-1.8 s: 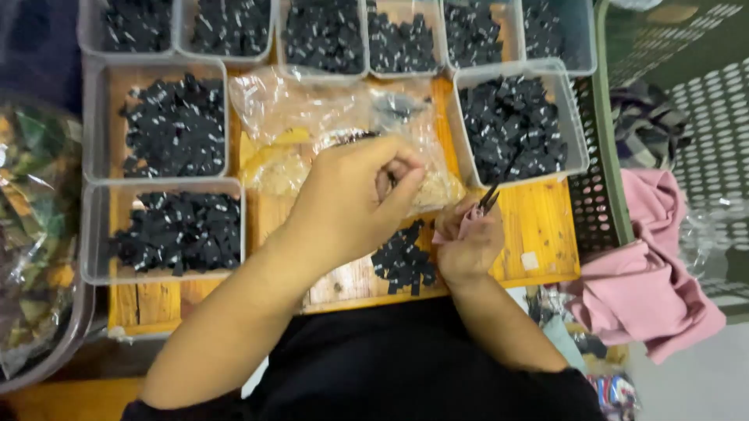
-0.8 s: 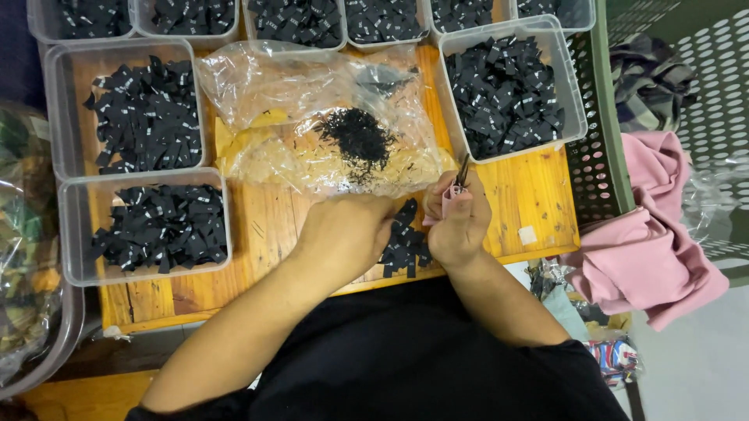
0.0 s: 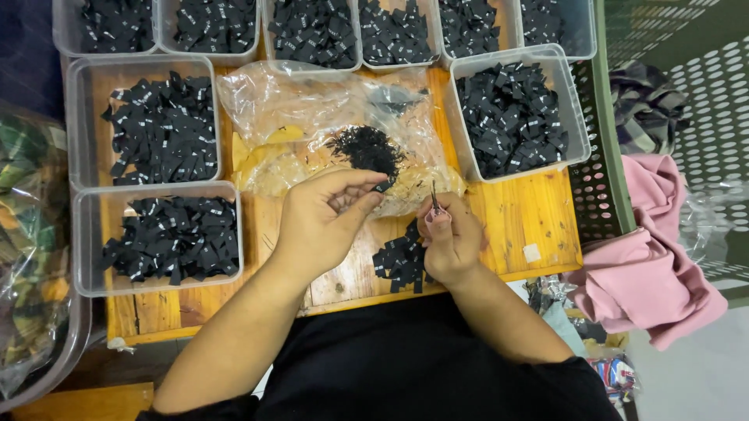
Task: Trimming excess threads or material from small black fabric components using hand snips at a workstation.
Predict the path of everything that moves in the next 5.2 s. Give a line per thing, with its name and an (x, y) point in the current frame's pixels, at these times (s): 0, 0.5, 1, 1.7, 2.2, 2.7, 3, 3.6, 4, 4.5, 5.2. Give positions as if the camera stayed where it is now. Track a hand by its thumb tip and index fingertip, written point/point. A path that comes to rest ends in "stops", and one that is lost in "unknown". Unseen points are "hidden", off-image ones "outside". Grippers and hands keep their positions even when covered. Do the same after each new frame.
thread snips with pink-wrapped handle: (435, 208) (415, 211) (401, 212) stops
small black fabric label: (383, 185) (378, 185) (376, 190) (379, 191) (379, 193) (382, 194) stops
left hand: (379, 197)/(382, 175) (370, 189)/(374, 173) (369, 193)/(377, 190) (371, 194)/(382, 194) (372, 192)/(383, 189) (375, 194)/(384, 190) (376, 197)/(383, 193) stops
right hand: (447, 216)/(420, 217) (419, 211)/(402, 216) (404, 215)/(393, 221) (404, 212)/(396, 219) (405, 213)/(398, 220) (407, 213)/(401, 221) (408, 216)/(403, 223) (411, 215)/(405, 225) (410, 215)/(405, 226) (412, 216)/(408, 230) (406, 212)/(405, 226)

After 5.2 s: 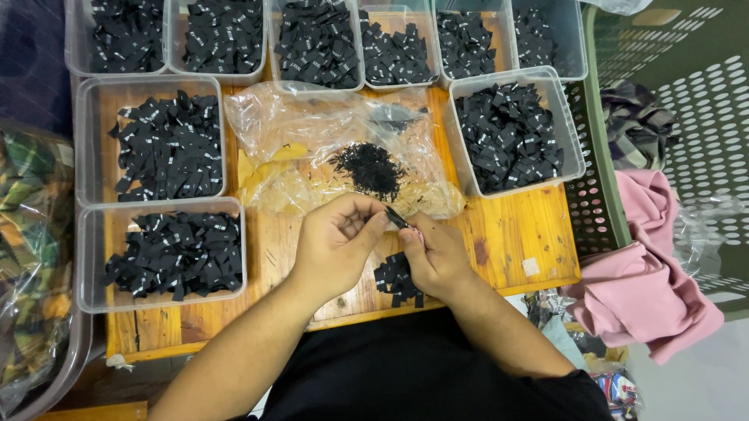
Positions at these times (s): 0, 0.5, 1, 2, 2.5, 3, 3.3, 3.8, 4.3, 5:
thread snips with pink-wrapped handle: (404, 225) (398, 218) (423, 212) (418, 214) (418, 214) (419, 214) (416, 214) (401, 218) stops
small black fabric label: (386, 210) (383, 206) (382, 201) (376, 197) (364, 196) (365, 205) (365, 205) (380, 203) stops
left hand: (383, 216)/(387, 210) (379, 210)/(381, 206) (369, 204)/(379, 197) (364, 200)/(373, 184) (374, 205)/(377, 181) (380, 206)/(376, 197) (379, 208)/(381, 196) (378, 207)/(371, 183) (380, 210)/(371, 186) (382, 211)/(374, 191)
right hand: (406, 225)/(405, 238) (404, 222)/(402, 237) (434, 214)/(417, 237) (427, 217)/(412, 240) (427, 216)/(412, 237) (427, 216)/(413, 235) (425, 218)/(410, 236) (409, 225)/(400, 235) stops

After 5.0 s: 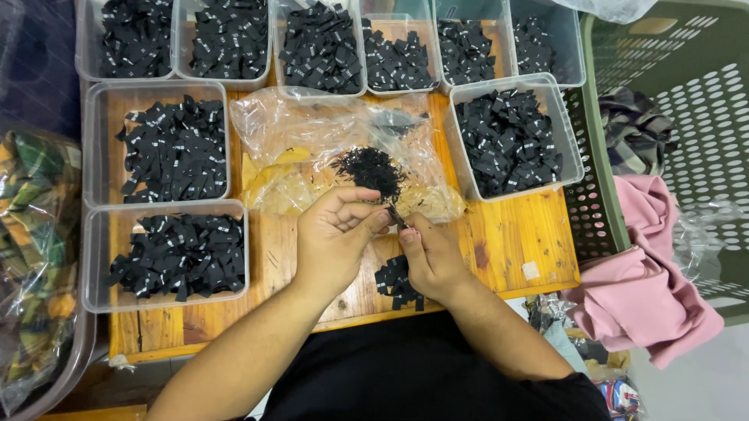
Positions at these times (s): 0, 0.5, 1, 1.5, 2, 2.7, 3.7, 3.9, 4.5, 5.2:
thread snips with pink-wrapped handle: (400, 222) (400, 221) (401, 223) (399, 225) (399, 224) (398, 224) (406, 218) (401, 221) (399, 222) (429, 228)
left hand: (384, 214)/(376, 194) (384, 214)/(376, 194) (385, 215)/(376, 195) (385, 215)/(377, 195) (385, 216)/(377, 194) (387, 220)/(379, 196) (381, 212)/(373, 192) (381, 213)/(371, 193) (382, 218)/(372, 192) (364, 210)/(375, 192)
right hand: (411, 227)/(399, 240) (412, 228)/(400, 242) (411, 229)/(401, 243) (411, 228)/(403, 247) (409, 229)/(403, 248) (409, 229)/(403, 245) (419, 220)/(408, 245) (410, 222)/(401, 239) (409, 225)/(401, 243) (408, 227)/(416, 221)

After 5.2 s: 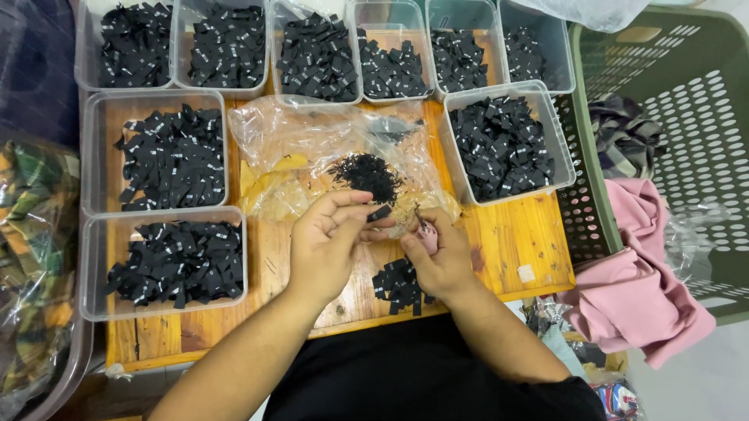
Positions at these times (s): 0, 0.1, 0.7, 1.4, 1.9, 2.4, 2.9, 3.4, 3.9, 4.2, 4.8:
thread snips with pink-wrapped handle: (425, 232) (428, 229) (428, 235) (585, 62) (549, 56) (516, 194) (431, 239) (433, 230) (436, 228) (430, 231) (424, 234)
small black fabric label: (379, 213) (379, 214) (396, 228) hidden hidden hidden hidden hidden hidden hidden hidden
small black fabric label: hidden hidden hidden (441, 243) (441, 243) (441, 243) (425, 240) (407, 236) (387, 233) (392, 238) (388, 231)
left hand: (361, 214)/(371, 196) (359, 215)/(372, 195) (387, 235)/(392, 206) (395, 237)/(390, 217) (381, 234)/(393, 226) (392, 254)/(410, 247) (392, 237)/(403, 235) (387, 239)/(397, 219) (382, 231)/(387, 227) (384, 236)/(395, 247) (369, 233)/(366, 194)
right hand: (404, 231)/(412, 224) (404, 229)/(413, 219) (400, 228)/(403, 221) (561, 66)/(560, 68) (534, 67)/(544, 78) (488, 188)/(490, 193) (438, 253)/(435, 237) (395, 236)/(396, 222) (401, 235)/(400, 228) (396, 244)/(397, 235) (393, 236)/(394, 230)

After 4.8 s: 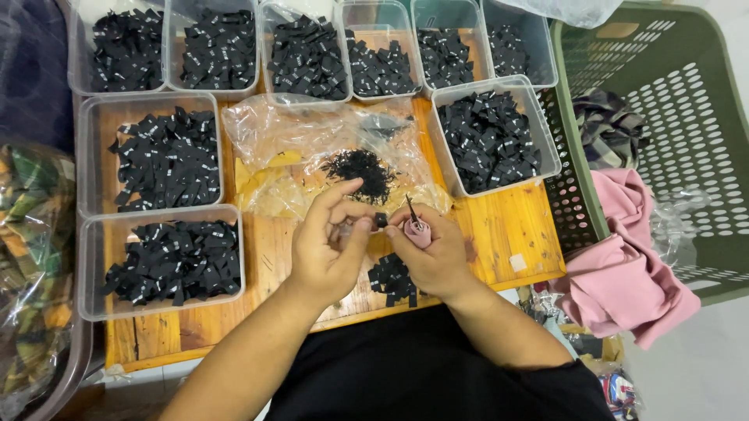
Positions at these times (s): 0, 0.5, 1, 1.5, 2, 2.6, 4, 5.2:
thread snips with pink-wrapped handle: (415, 223) (413, 225) (416, 216) (414, 215) (405, 215) (385, 218) stops
small black fabric label: (380, 220) (380, 223) (382, 219) (382, 217) (373, 211) (366, 208) stops
left hand: (362, 222)/(357, 183) (376, 223)/(370, 194) (371, 222)/(375, 209) (375, 219)/(374, 208) (367, 212)/(370, 203) (359, 210)/(366, 205) (362, 211)/(368, 207) (361, 215)/(365, 211)
right hand: (385, 226)/(387, 220) (380, 227)/(382, 223) (392, 220)/(390, 210) (383, 219)/(383, 216) (401, 214)/(383, 218) (389, 223)/(387, 231) (390, 226)/(387, 236) (387, 229)/(389, 236)

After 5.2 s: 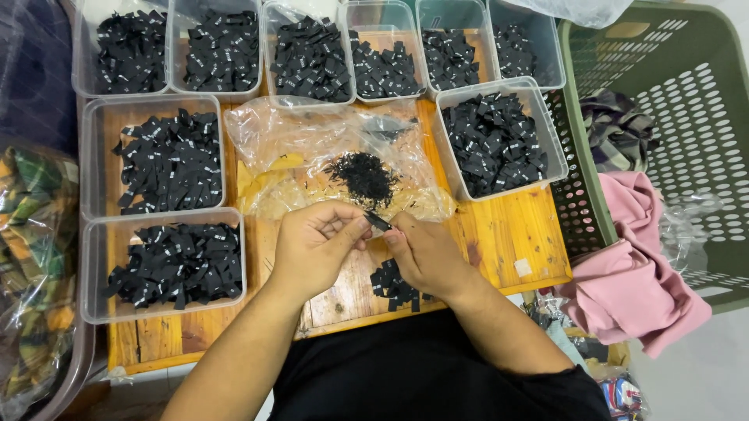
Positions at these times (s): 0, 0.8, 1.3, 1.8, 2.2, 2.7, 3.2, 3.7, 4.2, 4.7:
thread snips with pink-wrapped handle: (384, 226) (380, 219) (409, 216) (387, 221) stops
right hand: (390, 235)/(392, 240) (390, 227)/(392, 240) (419, 220)/(405, 239) (395, 226)/(387, 236) (392, 233)/(387, 240) (390, 233)/(388, 243) (399, 225)/(394, 242) stops

